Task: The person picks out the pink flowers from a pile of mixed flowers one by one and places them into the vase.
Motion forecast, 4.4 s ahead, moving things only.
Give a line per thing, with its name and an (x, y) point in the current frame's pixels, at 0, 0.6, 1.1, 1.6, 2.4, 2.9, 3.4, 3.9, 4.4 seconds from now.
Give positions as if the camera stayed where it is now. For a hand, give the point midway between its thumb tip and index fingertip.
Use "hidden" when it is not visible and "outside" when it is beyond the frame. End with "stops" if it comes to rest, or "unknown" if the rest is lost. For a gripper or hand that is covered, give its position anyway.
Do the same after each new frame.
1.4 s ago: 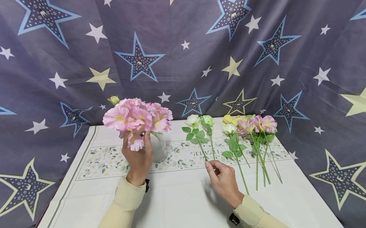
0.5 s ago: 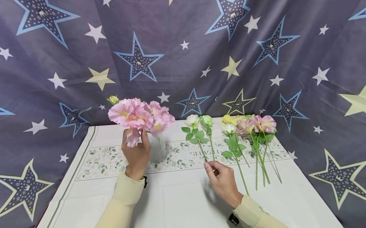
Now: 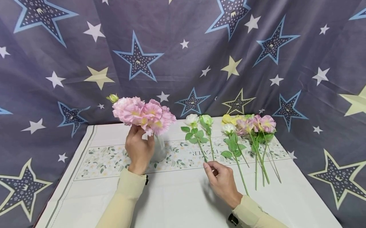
left hand: (145, 130) (148, 135) (147, 139) (152, 142) (163, 152) (168, 158) (169, 163) stops
right hand: (199, 164) (199, 164) (200, 164) (201, 163) (207, 159) (211, 158) (215, 156) (224, 153) (237, 150)

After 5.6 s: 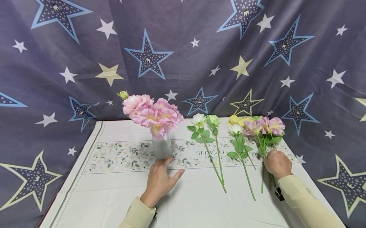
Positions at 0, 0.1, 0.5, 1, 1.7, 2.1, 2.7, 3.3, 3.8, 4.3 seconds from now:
pink iris flower with yellow streaks: (273, 127) (273, 127) (273, 127) (268, 125) (249, 117) (243, 117) (230, 119) (222, 121) (215, 123) (209, 125)
left hand: (174, 164) (174, 164) (175, 164) (176, 164) (177, 164) (178, 165) (179, 164) (181, 165) (184, 165) (188, 164)
right hand: (262, 160) (261, 160) (263, 160) (259, 157) (251, 153) (245, 154) (234, 158) (226, 161) (220, 165) (214, 168)

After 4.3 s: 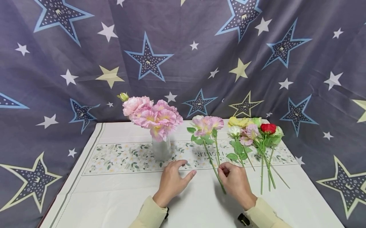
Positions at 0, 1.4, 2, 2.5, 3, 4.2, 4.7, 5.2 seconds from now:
pink iris flower with yellow streaks: (208, 126) (195, 133) (201, 133) (197, 139) (182, 141) hidden hidden hidden
left hand: (187, 165) (201, 164) (201, 163) (196, 158) (181, 153) unknown
right hand: (213, 169) (202, 177) (201, 175) (202, 172) (203, 171) stops

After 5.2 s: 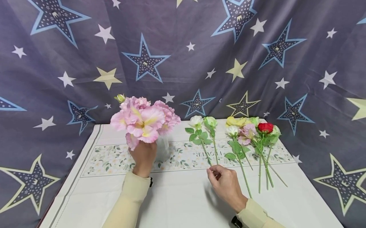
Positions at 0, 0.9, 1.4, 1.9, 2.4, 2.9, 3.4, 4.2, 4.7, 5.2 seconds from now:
right hand: (203, 170) (202, 171) (203, 171) (205, 169) (209, 165) (218, 163) (227, 160) (242, 155) (253, 155) (262, 161)

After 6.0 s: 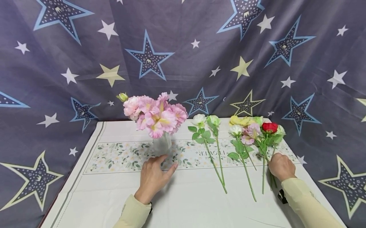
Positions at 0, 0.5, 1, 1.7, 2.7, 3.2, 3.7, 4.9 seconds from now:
pink iris flower with yellow streaks: (250, 134) (251, 134) (255, 127) (245, 120) (228, 117) (217, 117) (209, 120) (199, 127)
left hand: (169, 160) (170, 161) (171, 162) (173, 162) (175, 161) (178, 160) (181, 159) (197, 154)
right hand: (267, 162) (267, 164) (263, 159) (249, 154) (230, 155) (221, 157) (214, 160) (203, 169)

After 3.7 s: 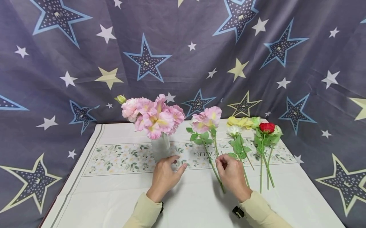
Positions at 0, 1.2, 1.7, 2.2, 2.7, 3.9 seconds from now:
pink iris flower with yellow streaks: (206, 120) (196, 127) (192, 130) (193, 131) (192, 135) (136, 140)
left hand: (180, 160) (195, 154) (195, 151) (196, 151) (196, 151) (151, 138)
right hand: (211, 160) (201, 169) (198, 172) (198, 171) (199, 167) (206, 157)

